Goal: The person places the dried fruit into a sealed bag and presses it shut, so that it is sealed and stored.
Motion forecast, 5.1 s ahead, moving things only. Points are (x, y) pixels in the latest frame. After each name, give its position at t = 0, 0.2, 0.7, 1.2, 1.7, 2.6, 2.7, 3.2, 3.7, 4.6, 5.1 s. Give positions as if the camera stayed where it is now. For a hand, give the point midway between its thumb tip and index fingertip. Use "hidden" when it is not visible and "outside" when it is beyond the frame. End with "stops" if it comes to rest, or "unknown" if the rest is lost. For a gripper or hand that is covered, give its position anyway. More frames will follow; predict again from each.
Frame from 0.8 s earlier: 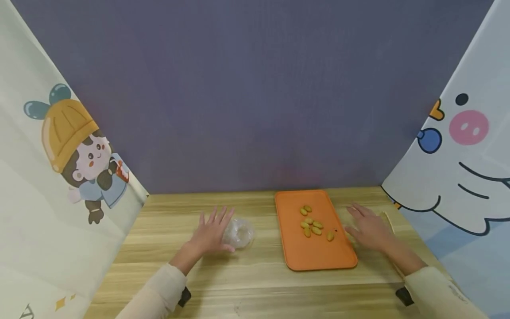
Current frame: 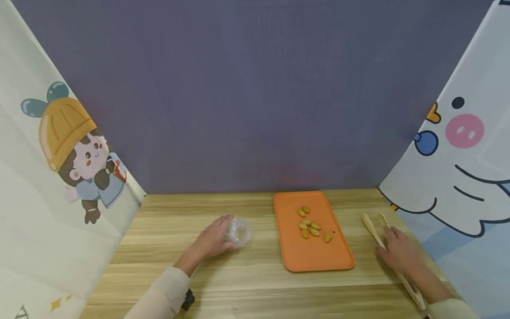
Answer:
cream-colored tongs: (390, 249) (390, 249) (391, 249) (392, 249) (392, 240) (369, 229) (368, 231) (371, 239) (371, 242) (370, 239) (364, 234)
yellow-brown dried fruit: (328, 237) (328, 237) (328, 237) (328, 237) (328, 237) (328, 237) (328, 237) (328, 237) (328, 237) (328, 231) (322, 226)
right hand: (387, 238) (393, 243) (397, 253) (398, 256) (400, 243) (373, 232) (372, 235) (373, 243) (371, 247) (372, 243) (366, 237)

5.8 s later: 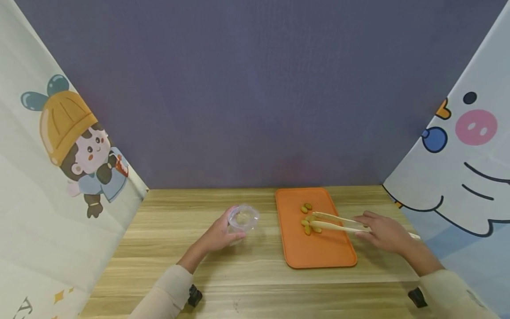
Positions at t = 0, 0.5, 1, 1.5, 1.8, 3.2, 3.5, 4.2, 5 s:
cream-colored tongs: (357, 226) (348, 223) (336, 217) (316, 211) (310, 211) (309, 210) (315, 213) (327, 215) (341, 221)
yellow-brown dried fruit: (313, 219) (304, 216) (294, 212) (273, 207) (266, 207) hidden hidden hidden hidden
right hand: (358, 229) (348, 225) (336, 219) (318, 212) (310, 212) (307, 212) (314, 214) (327, 215) (340, 222)

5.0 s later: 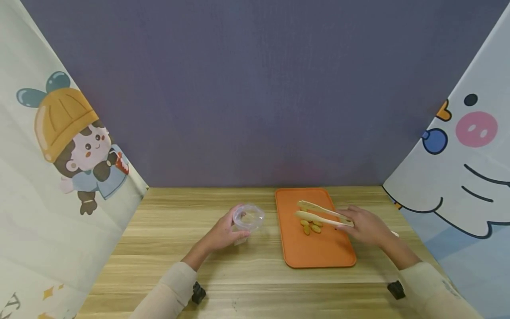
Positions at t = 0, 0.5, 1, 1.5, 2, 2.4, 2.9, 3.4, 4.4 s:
cream-colored tongs: (341, 221) (346, 222) (353, 225) (358, 228) (360, 230) stops
right hand: (339, 222) (346, 224) (353, 225) (357, 230) (359, 233) stops

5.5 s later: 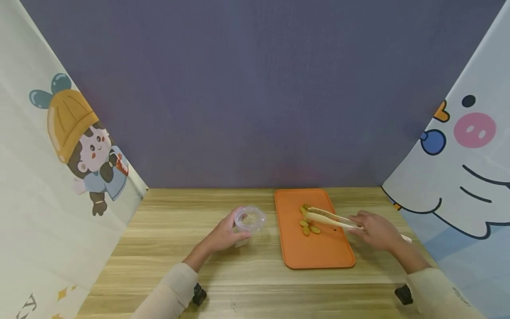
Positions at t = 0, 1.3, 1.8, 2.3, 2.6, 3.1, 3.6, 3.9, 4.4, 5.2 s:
cream-colored tongs: (351, 224) (331, 212) (321, 211) (310, 210) (305, 211) (307, 210) (316, 211) (321, 214) (329, 221) (338, 230)
yellow-brown dried fruit: (307, 214) (285, 206) (274, 206) (263, 209) (258, 211) hidden hidden hidden hidden hidden
right hand: (351, 226) (333, 214) (322, 213) (310, 214) (306, 214) (307, 213) (315, 215) (319, 216) (329, 223) (338, 232)

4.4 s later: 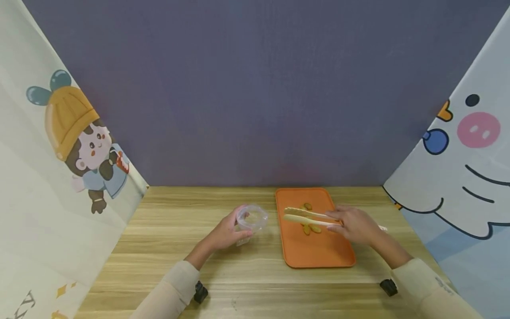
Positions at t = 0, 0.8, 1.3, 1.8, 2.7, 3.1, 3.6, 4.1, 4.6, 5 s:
cream-colored tongs: (330, 220) (339, 229) (348, 232) (354, 234) (358, 238) (358, 238) (358, 238) (358, 234) (358, 230) (355, 227)
yellow-brown dried fruit: (316, 229) (316, 229) (316, 229) (316, 229) (316, 229) (316, 229) (315, 227) (314, 223) (313, 217) (310, 215)
right hand: (330, 222) (339, 231) (347, 233) (354, 236) (358, 240) (358, 240) (358, 240) (358, 236) (357, 231) (354, 229)

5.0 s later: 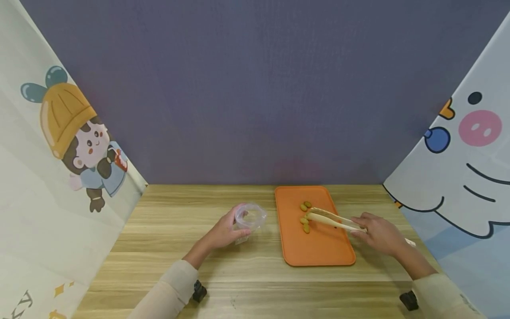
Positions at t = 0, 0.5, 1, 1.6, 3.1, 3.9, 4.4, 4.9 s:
cream-colored tongs: (355, 226) (347, 222) (338, 218) (324, 212) (309, 210) (322, 211) (332, 216) (342, 224)
yellow-brown dried fruit: (309, 214) (304, 210) (295, 207) (279, 203) hidden hidden hidden hidden
right hand: (354, 228) (347, 223) (339, 219) (324, 213) (308, 212) (321, 213) (331, 217) (340, 225)

